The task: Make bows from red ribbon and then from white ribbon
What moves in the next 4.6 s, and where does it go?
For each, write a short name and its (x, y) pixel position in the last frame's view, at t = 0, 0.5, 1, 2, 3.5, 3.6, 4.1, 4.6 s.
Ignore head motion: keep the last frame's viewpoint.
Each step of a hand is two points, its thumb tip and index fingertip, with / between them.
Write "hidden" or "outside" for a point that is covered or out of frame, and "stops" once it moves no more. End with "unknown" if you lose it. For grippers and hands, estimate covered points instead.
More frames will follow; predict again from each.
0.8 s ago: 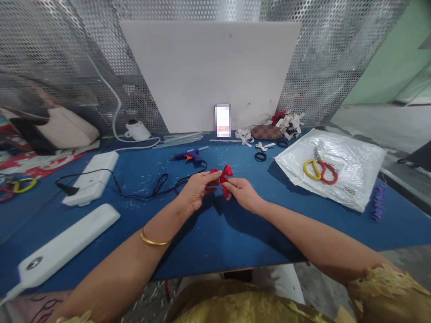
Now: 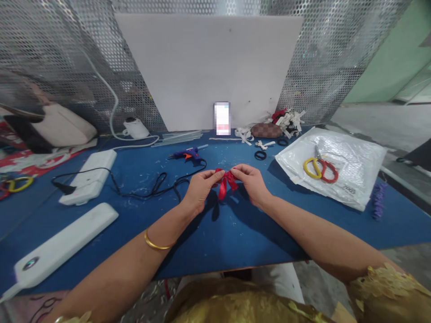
left hand: (225, 171)/(225, 176) (221, 168)/(224, 176) (218, 167)/(222, 171) (227, 174)/(227, 176) (231, 179)/(230, 182) (231, 180)/(230, 184) (225, 176)/(224, 177) (228, 176)/(226, 178)
right hand: (232, 169)/(233, 175) (230, 173)/(231, 176) (231, 171)/(231, 175) (229, 173)/(230, 176) (230, 175)/(230, 179) (229, 175)/(230, 180) (224, 179)/(228, 184) (227, 175)/(228, 178)

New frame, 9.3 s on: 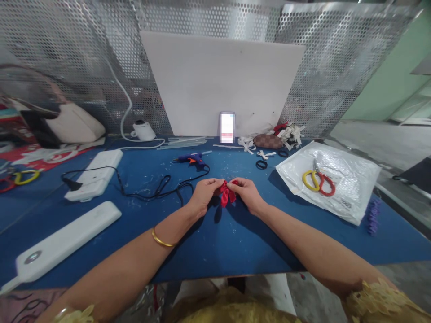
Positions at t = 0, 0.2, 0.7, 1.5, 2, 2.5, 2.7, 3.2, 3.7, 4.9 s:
left hand: (227, 181)/(224, 187) (226, 180)/(225, 187) (226, 181)/(225, 185) (227, 182)/(224, 185) (232, 182)/(228, 184) (231, 184)/(227, 185) (229, 181)/(228, 186) (228, 180)/(228, 184) (229, 182)/(228, 184) (237, 189)/(231, 193)
right hand: (227, 184)/(230, 189) (227, 184)/(229, 189) (227, 184)/(229, 188) (227, 184)/(230, 188) (231, 183)/(233, 188) (229, 188)/(231, 191) (231, 186)/(232, 189) (233, 186)/(234, 187) (237, 180)/(238, 184) (237, 180)/(238, 188)

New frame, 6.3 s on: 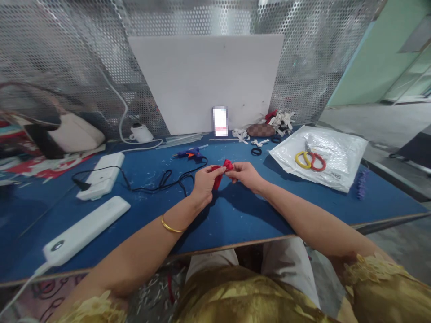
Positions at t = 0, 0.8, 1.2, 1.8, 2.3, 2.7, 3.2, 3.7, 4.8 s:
red ribbon bow: (223, 170) (228, 171) (228, 175) (226, 172) (224, 174) (224, 174) (222, 173) (224, 174) (228, 178)
right hand: (224, 174)/(228, 176) (220, 176)/(223, 180) (223, 183)/(229, 187) (223, 175)/(229, 180) (223, 176)/(229, 185) (227, 167)/(231, 172) (227, 168)/(230, 173) (226, 170)/(230, 176) (228, 166)/(230, 173)

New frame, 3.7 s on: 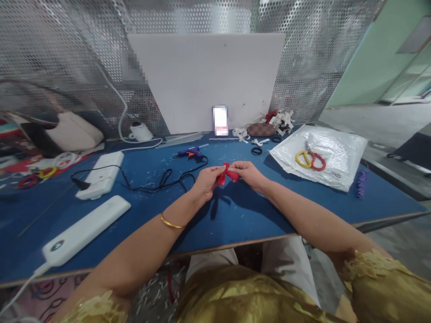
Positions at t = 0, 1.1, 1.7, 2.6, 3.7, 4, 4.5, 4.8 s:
left hand: (230, 167)/(227, 173) (234, 172)/(230, 174) (226, 167)/(227, 169) (227, 166)/(225, 167) (226, 164)/(228, 166) (220, 159)/(226, 169) (229, 174)/(226, 176) (228, 171)/(226, 174)
right hand: (227, 169)/(231, 175) (229, 166)/(231, 172) (228, 168)/(230, 170) (232, 161)/(231, 168) (231, 167)/(228, 169) (233, 160)/(231, 167) (229, 174)/(232, 176) (224, 179)/(224, 180)

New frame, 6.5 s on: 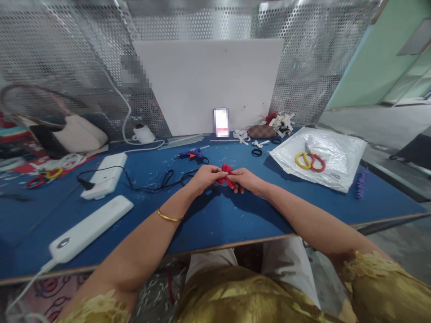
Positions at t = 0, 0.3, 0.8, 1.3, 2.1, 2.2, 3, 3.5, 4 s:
red ribbon bow: (226, 175) (224, 172) (223, 172) (226, 174) (225, 174) (227, 176) (231, 177) (243, 155) (258, 146)
right hand: (227, 178)/(230, 185) (225, 177)/(232, 183) (224, 176)/(232, 182) (228, 167)/(231, 180) (236, 156)/(235, 169) (233, 160)/(233, 168) (231, 171)/(230, 172) (247, 151)/(244, 152) (258, 142)/(261, 142)

